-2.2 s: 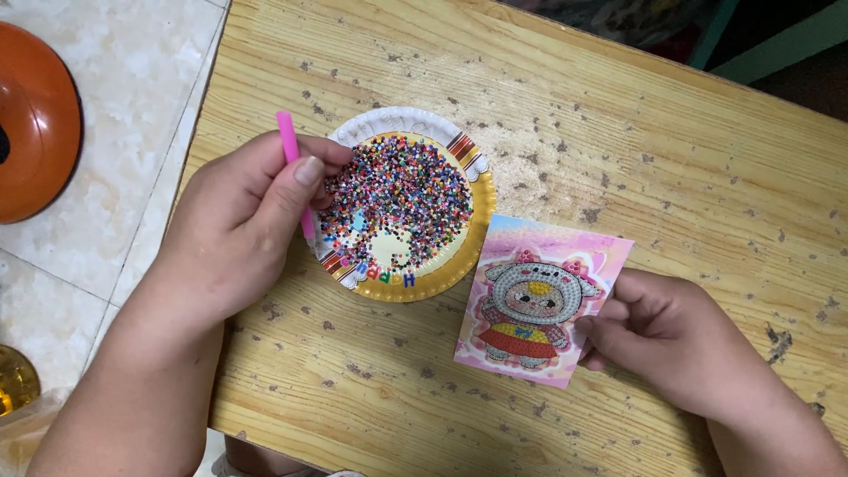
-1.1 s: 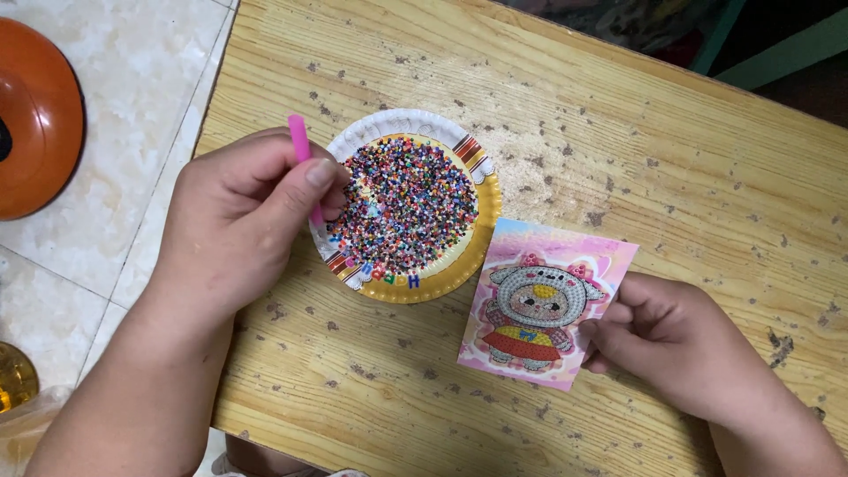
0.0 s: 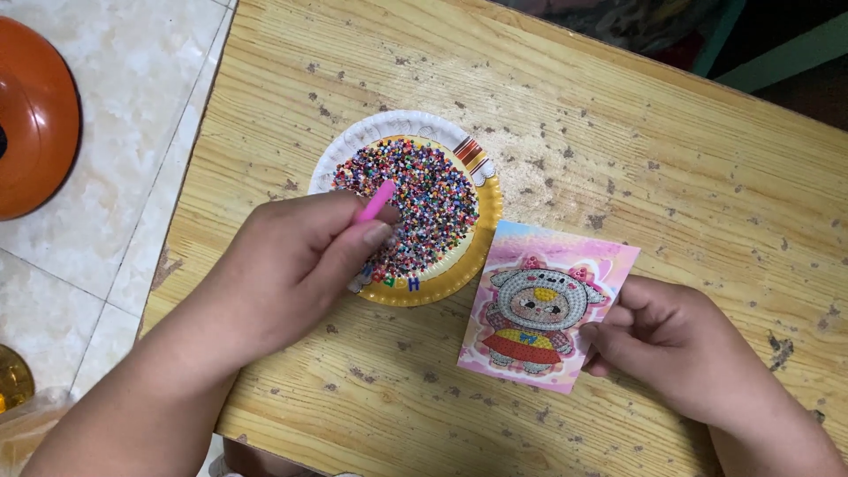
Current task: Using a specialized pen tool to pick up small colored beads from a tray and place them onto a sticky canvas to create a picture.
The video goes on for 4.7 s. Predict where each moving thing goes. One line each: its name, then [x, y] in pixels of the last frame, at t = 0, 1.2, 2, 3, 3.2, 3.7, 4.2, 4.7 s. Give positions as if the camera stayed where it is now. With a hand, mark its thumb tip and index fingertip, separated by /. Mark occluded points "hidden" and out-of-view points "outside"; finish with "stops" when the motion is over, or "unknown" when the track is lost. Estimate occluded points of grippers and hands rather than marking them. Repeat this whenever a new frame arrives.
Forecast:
pink applicator pen: [371, 212] [342, 178] [300, 169] [307, 174] [304, 172] [324, 189] [350, 248] [462, 377]
left hand: [382, 231]/[384, 249] [359, 205]/[380, 214] [332, 178]/[327, 182] [342, 185]/[330, 192] [340, 184]/[326, 190] [356, 204]/[347, 206] [389, 262]/[392, 248] [475, 365]/[502, 344]
right hand: [583, 336]/[565, 323] [581, 339]/[566, 324] [583, 338]/[570, 328] [581, 338]/[566, 328] [581, 337]/[563, 324] [580, 337]/[564, 325] [580, 335]/[563, 326] [575, 329]/[544, 303]

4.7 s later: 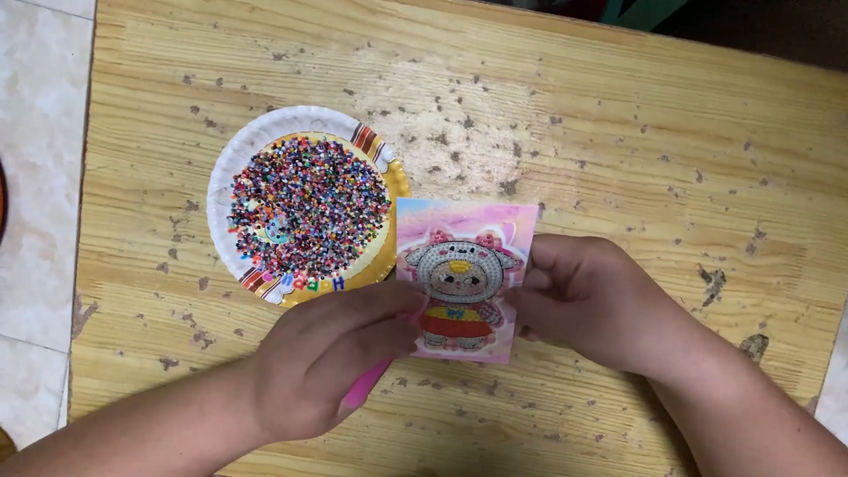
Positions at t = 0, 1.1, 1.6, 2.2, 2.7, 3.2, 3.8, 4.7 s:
pink applicator pen: [374, 372] [383, 358] [384, 349] [374, 334] [144, 163] [222, 172] [112, 134] [236, 181]
pink cartoon diamond painting card: [462, 281] [461, 281] [460, 283] [457, 279] [464, 283] [474, 280] [480, 278] [485, 280]
paper plate of colored beads: [309, 207] [309, 207] [309, 207] [309, 207] [301, 216] [308, 214] [292, 217] [292, 217]
left hand: [385, 358]/[413, 331] [394, 344]/[417, 322] [392, 339]/[419, 317] [402, 333]/[415, 302] [160, 179]/[210, 185] [231, 189]/[214, 237] [146, 156]/[179, 157] [255, 183]/[267, 195]
right hand: [503, 300]/[469, 280] [500, 301]/[469, 287] [503, 298]/[464, 281] [499, 289]/[489, 296] [505, 297]/[481, 287] [514, 300]/[496, 291] [525, 297]/[510, 294] [526, 299]/[503, 283]

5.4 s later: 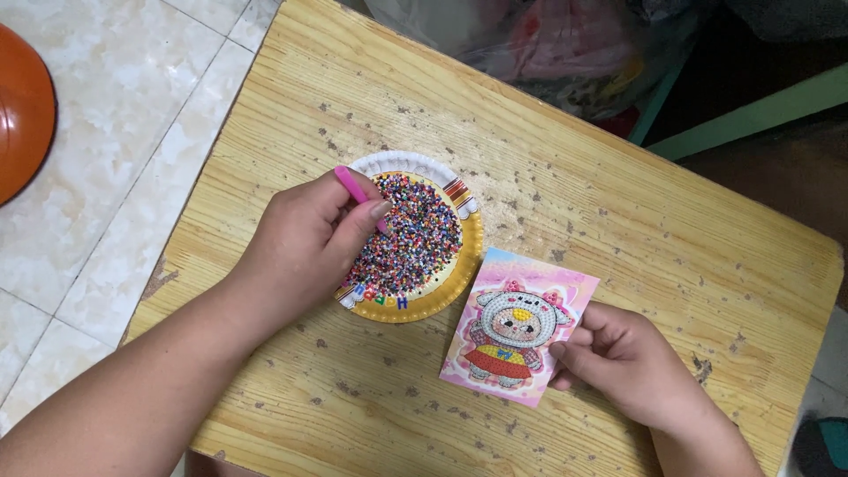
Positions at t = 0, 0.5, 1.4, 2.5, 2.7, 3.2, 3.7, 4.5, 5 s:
pink applicator pen: [360, 199] [355, 195] [391, 232] [392, 230] [392, 237] [365, 200] [335, 168] [388, 220] [357, 186]
left hand: [380, 205]/[379, 220] [377, 202]/[372, 212] [395, 252]/[368, 262] [397, 249]/[409, 233] [397, 258]/[367, 269] [379, 220]/[349, 252] [356, 177]/[328, 219] [396, 237]/[353, 261] [368, 206]/[340, 238]

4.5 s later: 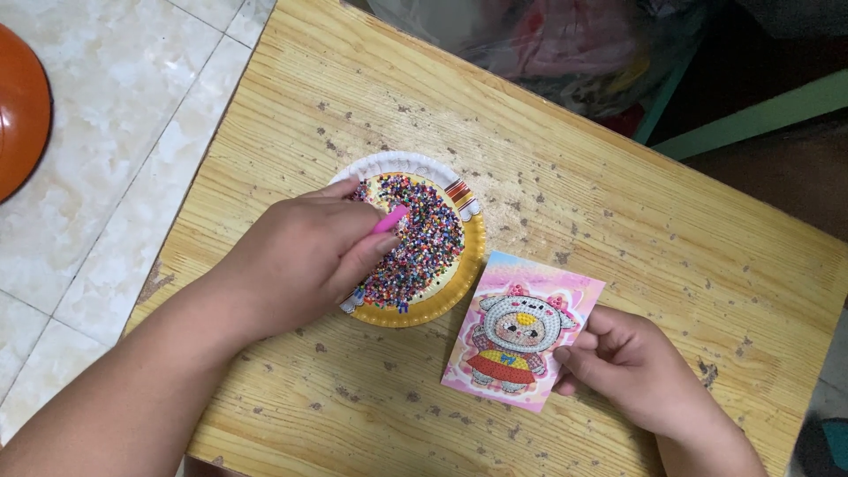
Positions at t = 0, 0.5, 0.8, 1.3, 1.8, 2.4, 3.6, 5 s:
pink applicator pen: [387, 223] [355, 187] [338, 169] [329, 173] [407, 237] [351, 188] [396, 242] [398, 229]
left hand: [395, 240]/[351, 264] [367, 208]/[337, 240] [351, 184]/[324, 219] [348, 190]/[369, 194] [411, 256]/[409, 236] [362, 206]/[382, 194] [396, 263]/[401, 249] [399, 244]/[413, 220]

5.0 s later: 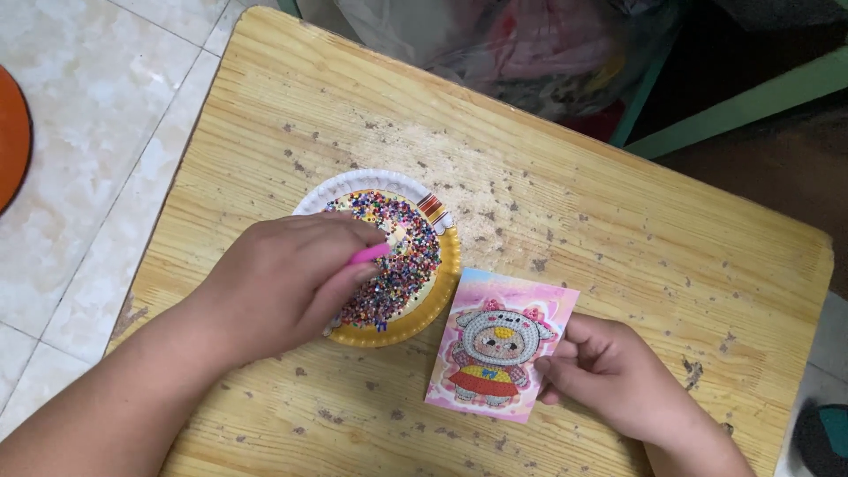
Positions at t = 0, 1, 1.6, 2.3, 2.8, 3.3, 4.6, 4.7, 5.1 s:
pink applicator pen: [367, 254] [328, 235] [373, 244] [401, 339] [442, 370] [447, 368] [449, 375] [410, 368] [366, 233]
pink cartoon diamond painting card: [501, 344] [502, 345] [501, 345] [493, 330] [494, 328] [492, 329] [491, 332] stops
left hand: [368, 270]/[383, 243] [356, 233]/[374, 217] [397, 252]/[395, 251] [429, 345]/[449, 332] [459, 372]/[471, 350] [463, 371]/[474, 349] [466, 378]/[477, 355] [442, 373]/[455, 348] [382, 243]/[382, 239]
right hand: [538, 368]/[521, 355] [539, 369]/[520, 355] [537, 370]/[523, 359] [531, 355]/[511, 346] [533, 349]/[532, 363] [530, 352]/[519, 360] [531, 352]/[504, 345] stops

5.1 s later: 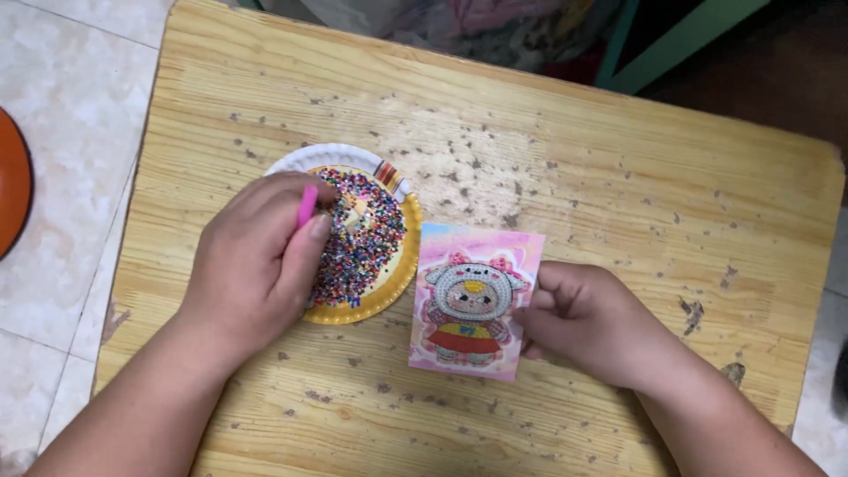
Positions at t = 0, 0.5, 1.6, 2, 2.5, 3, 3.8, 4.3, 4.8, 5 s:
pink applicator pen: [306, 209] [261, 194] [230, 166] [272, 181] [256, 183] [268, 185] [374, 344] [408, 338] [414, 335] [416, 334]
left hand: [320, 216]/[328, 214] [274, 182]/[291, 219] [247, 170]/[274, 203] [284, 191]/[304, 184] [271, 177]/[281, 193] [281, 179]/[289, 191] [391, 351]/[409, 340] [421, 337]/[436, 322] [427, 338]/[444, 316] [426, 340]/[442, 317]
right hand: [512, 317]/[488, 308] [512, 321]/[492, 311] [520, 324]/[500, 313] [520, 323]/[498, 309] [516, 321]/[498, 314] [522, 324]/[507, 315] [510, 316]/[487, 304] [509, 313]/[479, 296] stops

